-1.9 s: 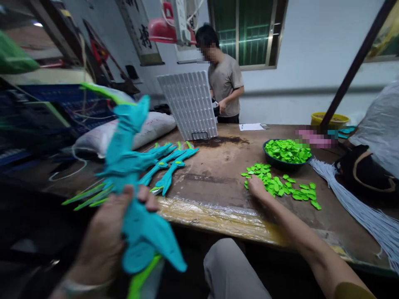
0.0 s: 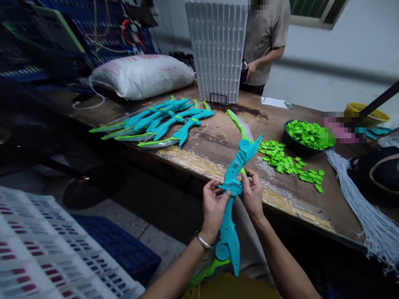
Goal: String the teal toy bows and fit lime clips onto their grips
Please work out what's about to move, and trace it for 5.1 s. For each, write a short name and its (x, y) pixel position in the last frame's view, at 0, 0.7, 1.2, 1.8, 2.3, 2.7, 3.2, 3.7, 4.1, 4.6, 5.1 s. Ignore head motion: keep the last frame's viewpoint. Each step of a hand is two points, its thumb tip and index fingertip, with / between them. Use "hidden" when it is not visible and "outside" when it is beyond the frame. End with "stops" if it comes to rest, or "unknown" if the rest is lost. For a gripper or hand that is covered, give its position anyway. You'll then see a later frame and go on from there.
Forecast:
teal toy bow with lime tips: (231, 189) (231, 188) (231, 188) (222, 189) (219, 187) (218, 185) (216, 183) (210, 187) (212, 192) (171, 165) (185, 173)
lime clip: (243, 173) (242, 173) (243, 173) (237, 175) (240, 188) (231, 185) (219, 182) (217, 188) (217, 194) hidden hidden
lime clip: (249, 150) (249, 150) (249, 150) (249, 150) (249, 150) hidden hidden hidden hidden (245, 147) (177, 169)
left hand: (229, 190)/(220, 182) (222, 187)/(223, 193) (191, 188)/(187, 184) (219, 187)/(223, 185) (214, 187)/(216, 184) unknown
right hand: (244, 174)/(242, 172) (242, 175)/(242, 172) (242, 175)/(241, 172) (238, 180)/(236, 174) (244, 194)/(242, 187) unknown

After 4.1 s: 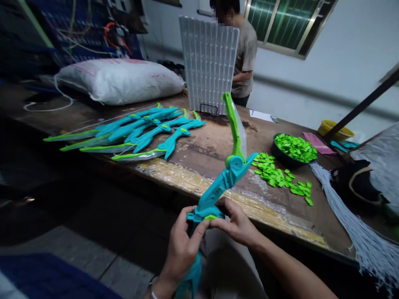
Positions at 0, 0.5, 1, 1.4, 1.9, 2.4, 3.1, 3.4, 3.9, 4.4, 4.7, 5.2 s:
teal toy bow with lime tips: (206, 215) (157, 185) (173, 195) (171, 197) (178, 195) (182, 195) (195, 208) (210, 219) (199, 211) (203, 213) (204, 212) (208, 210)
lime clip: hidden (238, 161) (186, 192) (183, 195) (189, 192) (192, 194) (208, 206) (215, 211) (210, 209) (215, 217) (217, 215) (219, 215)
left hand: (208, 217)/(200, 208) (162, 184)/(171, 177) (181, 195)/(181, 195) (179, 197)/(180, 198) (184, 195)/(186, 195) (188, 194)/(190, 196) (198, 190)/(202, 201) (213, 202)/(218, 205) (205, 208)/(206, 212) (207, 208)/(211, 211) (205, 203)/(214, 211) (207, 200)/(216, 210)
right hand: (209, 215)/(212, 208) (234, 161)/(237, 159) (189, 198)/(182, 200) (182, 199)/(172, 197) (186, 199)/(180, 195) (187, 201)/(185, 196) (197, 209)/(192, 205) (221, 234)/(216, 224) (215, 215)/(212, 212) (218, 219)/(216, 217) stops

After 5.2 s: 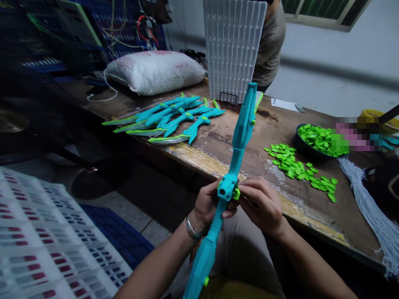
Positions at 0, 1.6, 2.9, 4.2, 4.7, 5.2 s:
teal toy bow with lime tips: (228, 188) (246, 212) (246, 262) (280, 262) (271, 270) (263, 267)
lime clip: (236, 194) (247, 211) hidden hidden hidden hidden
white string: hidden hidden hidden (341, 263) outside (353, 241)
left hand: (227, 179)/(234, 188) (251, 203)/(249, 204) (244, 270)/(248, 249) (324, 273)/(307, 291) (321, 246)/(322, 239) (342, 237)/(335, 231)
right hand: (239, 195)/(237, 190) (249, 225)/(249, 221) (369, 206)/(376, 220) (387, 258)/(354, 250) outside (359, 244)/(353, 247)

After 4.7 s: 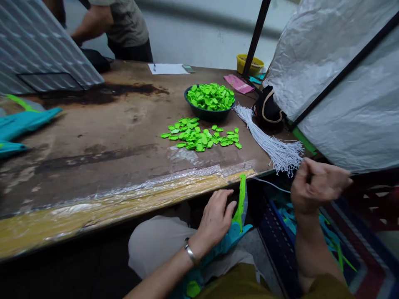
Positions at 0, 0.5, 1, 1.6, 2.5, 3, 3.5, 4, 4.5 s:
teal toy bow with lime tips: (196, 281) (195, 278) (197, 275) (198, 275) (197, 275) outside outside hidden hidden
lime clip: (193, 288) (193, 286) (195, 282) (197, 281) (197, 282) outside outside hidden hidden
white string: (274, 186) (253, 177) (253, 176) (252, 178) (248, 173) (165, 247) outside hidden hidden
left hand: (235, 202)/(236, 193) (247, 178)/(246, 174) (250, 181)/(248, 176) (250, 180)/(247, 176) (240, 173)/(237, 176) unknown
right hand: (299, 164)/(300, 162) (256, 177)/(254, 181) (255, 177)/(253, 179) (253, 179)/(252, 183) (238, 179)/(246, 170) unknown

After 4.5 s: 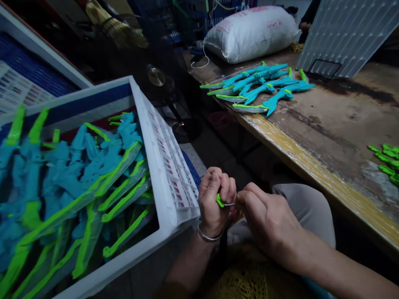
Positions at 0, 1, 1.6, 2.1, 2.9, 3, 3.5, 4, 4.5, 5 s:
teal toy bow with lime tips: (299, 274) (313, 273) (312, 272) (311, 267) (310, 259) (310, 258) (234, 183) (270, 234) (253, 228) (254, 221)
white string: (229, 204) (231, 203) (231, 198) (232, 196) (234, 195) (234, 196) (238, 181) (240, 170) (242, 162) (239, 166)
left hand: (217, 171)/(222, 182) (223, 170)/(224, 182) (225, 170)/(227, 182) (224, 169)/(228, 181) (228, 168)/(231, 178) (228, 168)/(231, 178) (232, 164)/(237, 172) (246, 168)/(246, 164) (241, 165)/(241, 169) (239, 160)/(238, 165)
right hand: (249, 204)/(238, 213) (250, 203)/(237, 210) (239, 198)/(236, 207) (240, 197)/(237, 207) (244, 197)/(236, 201) (244, 197)/(236, 201) (247, 194)/(235, 195) (253, 174)/(242, 175) (250, 154)/(245, 155) (234, 160)/(241, 165)

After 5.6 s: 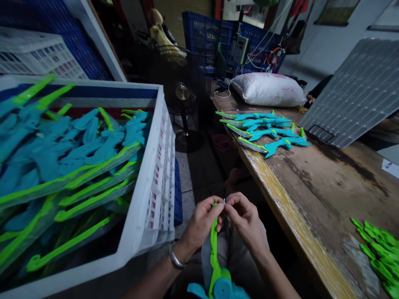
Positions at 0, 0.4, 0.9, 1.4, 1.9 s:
teal toy bow with lime tips: (223, 290) (224, 281) (224, 295) (212, 293) (213, 296)
white string: (224, 202) (226, 204) (223, 212) (212, 211) (215, 212)
left hand: (225, 203)/(223, 208) (226, 202)/(224, 205) (222, 210)/(222, 214) (213, 210)/(214, 214) (215, 212)/(216, 215)
right hand: (225, 205)/(228, 210) (229, 201)/(228, 207) (224, 208)/(225, 212) (216, 209)/(216, 211) (220, 212)/(215, 213)

